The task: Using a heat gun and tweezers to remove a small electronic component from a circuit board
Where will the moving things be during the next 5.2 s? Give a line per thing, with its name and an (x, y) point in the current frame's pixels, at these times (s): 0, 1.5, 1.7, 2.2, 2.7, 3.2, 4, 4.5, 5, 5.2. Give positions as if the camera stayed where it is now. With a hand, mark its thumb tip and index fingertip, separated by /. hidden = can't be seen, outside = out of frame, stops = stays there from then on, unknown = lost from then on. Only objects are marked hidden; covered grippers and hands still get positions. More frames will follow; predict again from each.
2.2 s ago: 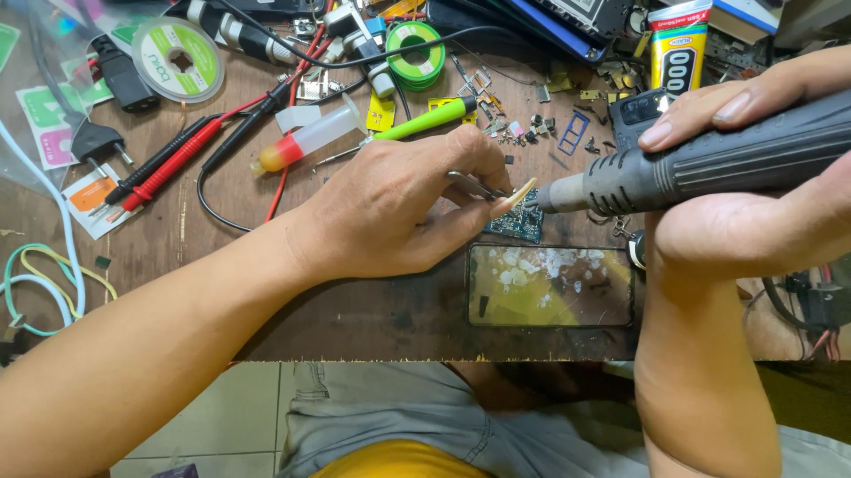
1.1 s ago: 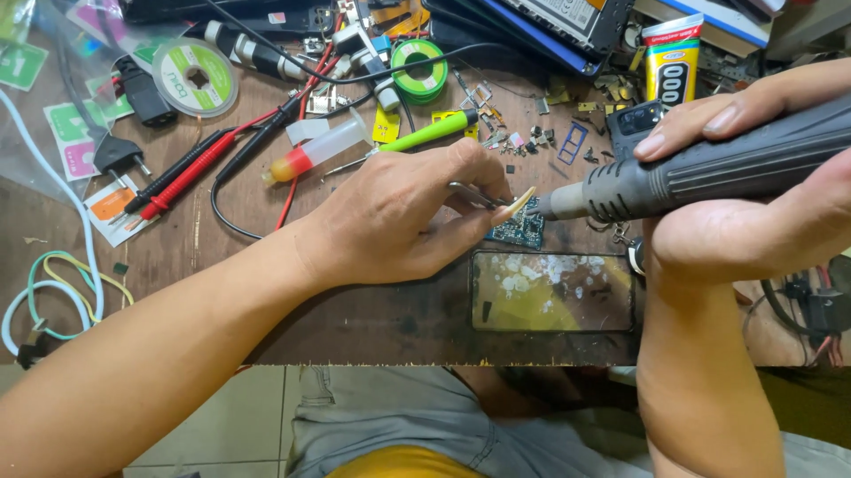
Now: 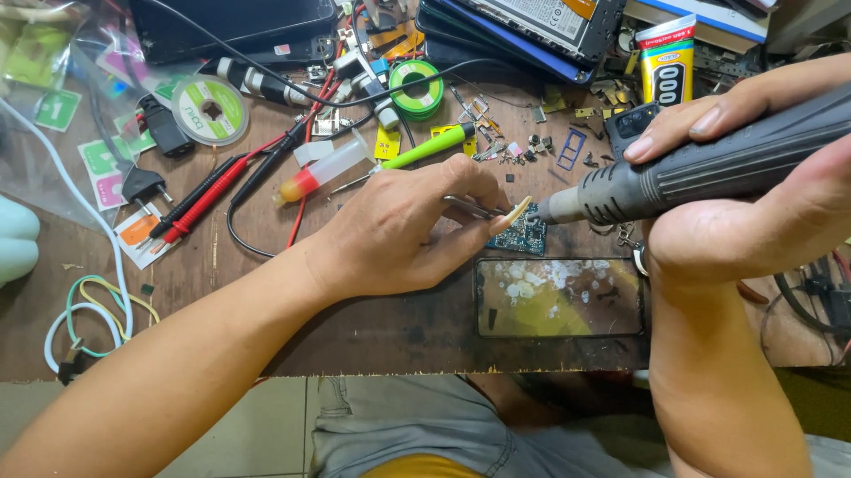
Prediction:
right hand: (849, 137)/(716, 140) (842, 147)/(720, 138) (841, 146)/(720, 141) (841, 142)/(718, 141) (837, 143)/(716, 142) (831, 151)/(715, 140) (824, 155)/(717, 141) (830, 151)/(717, 141) stops

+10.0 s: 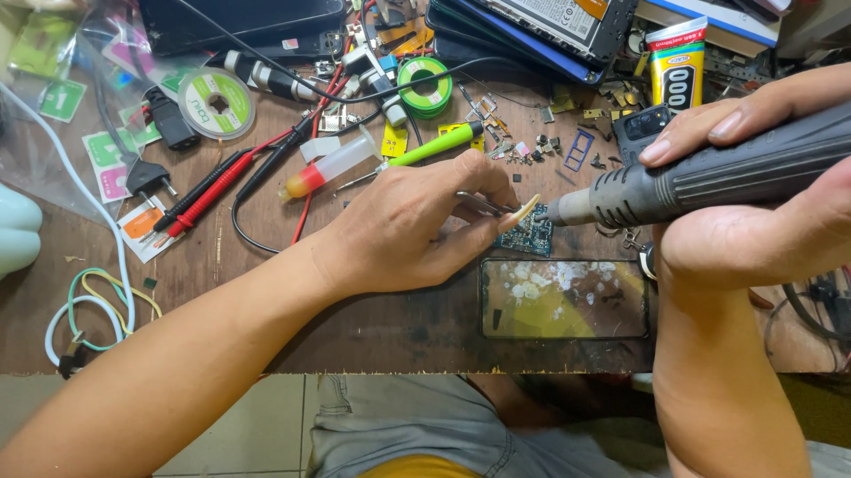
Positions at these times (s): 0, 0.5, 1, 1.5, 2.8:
grey hot air gun: (703, 181) (704, 181) (704, 181) (703, 180) (811, 76)
metal tweezers: (484, 203) (484, 203) (484, 203) (484, 203) (454, 96)
left hand: (509, 219)/(502, 203) (508, 222)/(502, 203) (508, 221)/(502, 202) (509, 221)/(502, 203) (484, 105)/(447, 84)
right hand: outside/(735, 146) outside/(733, 146) outside/(737, 147) outside/(737, 144) outside

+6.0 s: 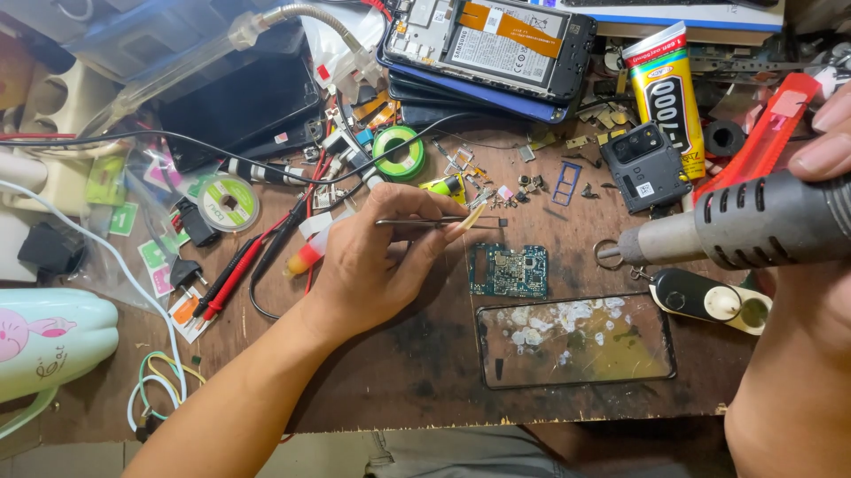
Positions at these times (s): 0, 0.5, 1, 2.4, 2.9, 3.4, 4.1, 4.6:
grey hot air gun: hidden hidden (767, 219) (723, 236) stops
metal tweezers: (436, 222) (435, 220) (413, 256) (440, 274) (440, 277) (439, 276) (438, 265) (440, 265)
tiny black chip: (503, 222) (501, 221) (479, 247) hidden hidden hidden hidden hidden
left hand: (446, 230)/(430, 214) (449, 228)/(430, 214) (447, 259)/(426, 242) (460, 281)/(452, 260) (459, 281)/(458, 260) (459, 280)/(456, 261) (460, 275)/(449, 254) (463, 277)/(455, 254)

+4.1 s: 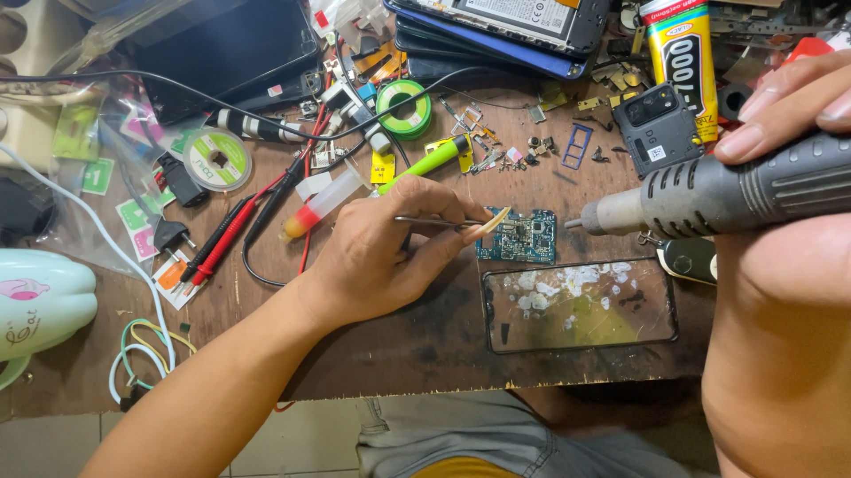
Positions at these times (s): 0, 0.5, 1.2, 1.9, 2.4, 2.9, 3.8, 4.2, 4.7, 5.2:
grey hot air gun: (750, 190) (748, 190) (749, 191) (744, 190) (697, 195) (674, 180) (683, 178) (704, 167) (690, 168) (697, 166)
right hand: outside/(829, 128) outside/(826, 118) outside/(814, 118) outside/(812, 123) (841, 182)/(718, 153) (764, 128)/(642, 167) (716, 174)/(625, 159) (707, 195)/(627, 161) (708, 301)/(613, 162) (715, 239)/(627, 167)

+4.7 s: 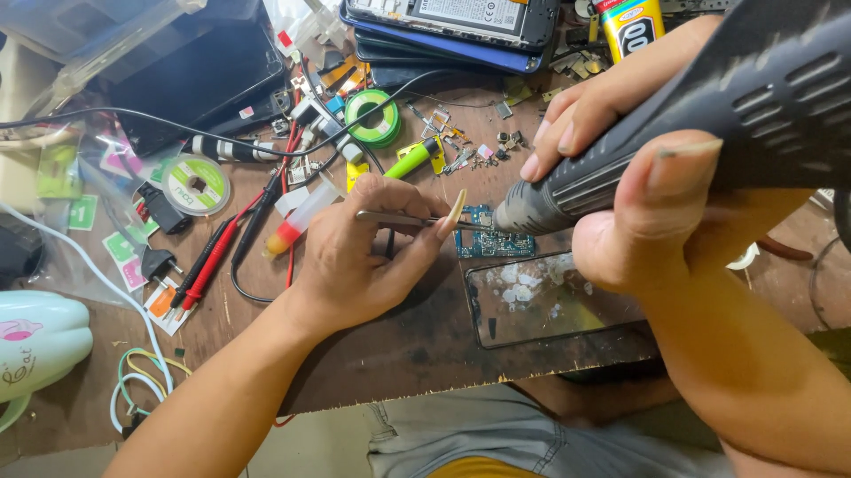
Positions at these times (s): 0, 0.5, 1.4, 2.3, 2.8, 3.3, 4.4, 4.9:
grey hot air gun: (638, 149) (641, 146) (635, 157) (640, 150) (635, 154) (641, 153) (719, 136) (720, 136)
right hand: (671, 277)/(566, 150) (663, 216)/(580, 153) (660, 263)/(569, 170) (672, 257)/(576, 157) (660, 232)/(575, 162) (676, 268)/(576, 156) (829, 143)/(789, 59) (839, 136)/(788, 62)

